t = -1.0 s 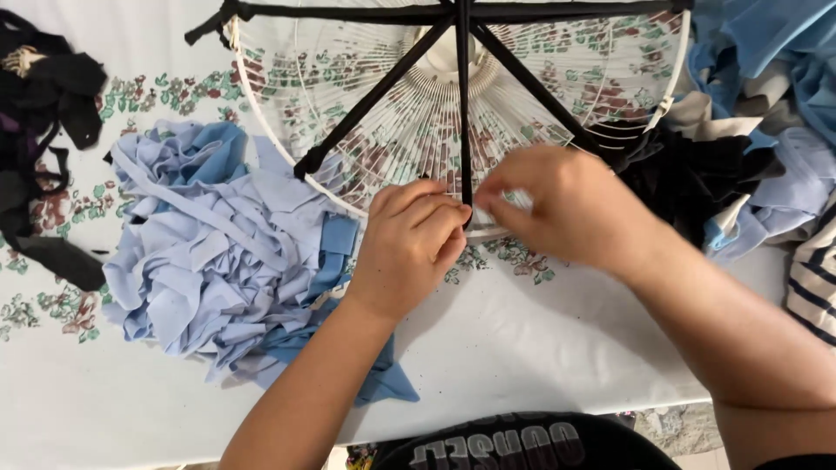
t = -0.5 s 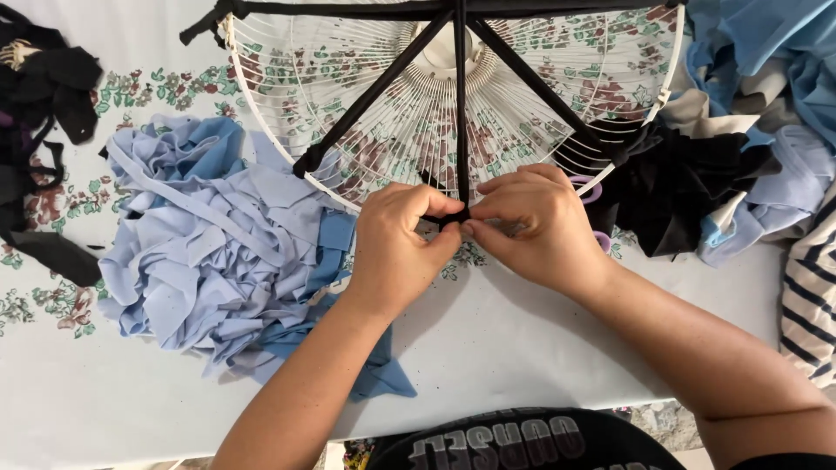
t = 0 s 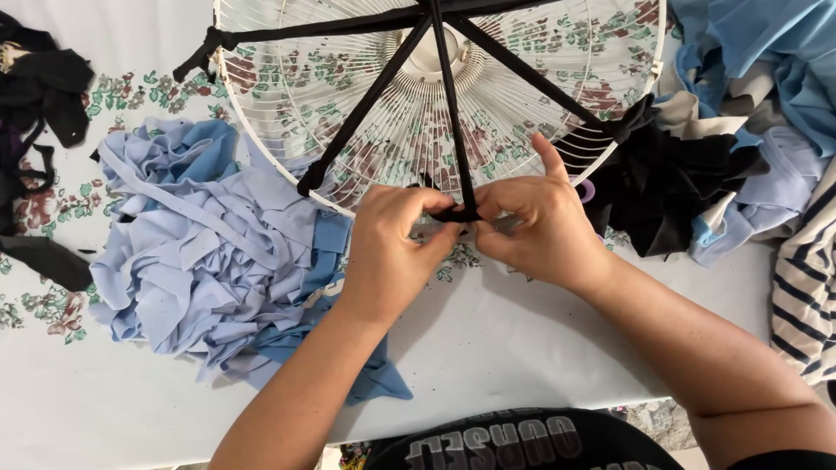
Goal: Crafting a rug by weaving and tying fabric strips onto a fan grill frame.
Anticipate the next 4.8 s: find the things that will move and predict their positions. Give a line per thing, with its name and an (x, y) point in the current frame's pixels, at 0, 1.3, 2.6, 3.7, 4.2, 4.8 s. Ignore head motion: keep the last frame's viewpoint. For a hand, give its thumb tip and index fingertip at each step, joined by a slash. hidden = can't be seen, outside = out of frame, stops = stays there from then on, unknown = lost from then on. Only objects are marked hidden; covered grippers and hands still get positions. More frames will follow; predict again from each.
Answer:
knotted black fabric strip: (457, 134) (452, 140) (444, 154) (476, 130) stops
purple-handled scissors: (585, 192) (585, 192) (585, 192) (552, 209) (479, 222) (397, 189)
bunch of black fabric strips: hidden hidden hidden hidden (582, 184) (532, 223)
left hand: (452, 230)/(445, 213) (471, 233)/(457, 223) (458, 203)/(468, 194) (461, 241)/(485, 220) (493, 286)/(501, 256) (491, 272)/(488, 234)
right hand: (479, 235)/(488, 226) (495, 227)/(496, 217) (505, 285)/(513, 286) (553, 209)/(563, 187) (549, 201)/(548, 190) (528, 244)/(521, 229)

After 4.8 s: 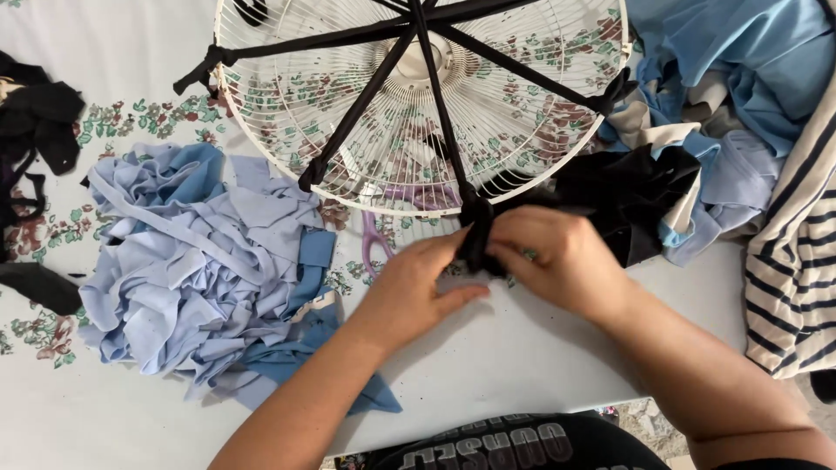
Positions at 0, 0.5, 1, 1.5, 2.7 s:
bunch of black fabric strips: (507, 228) (459, 254) (471, 294) (471, 290) (488, 284)
left hand: (470, 278)/(466, 241) (402, 243)/(414, 236) (474, 288)/(468, 260) (442, 326)/(452, 323) (412, 303)/(433, 287)
right hand: (504, 249)/(496, 235) (517, 243)/(512, 229) (508, 265)/(506, 255) (510, 255)/(491, 259) (519, 249)/(507, 237)

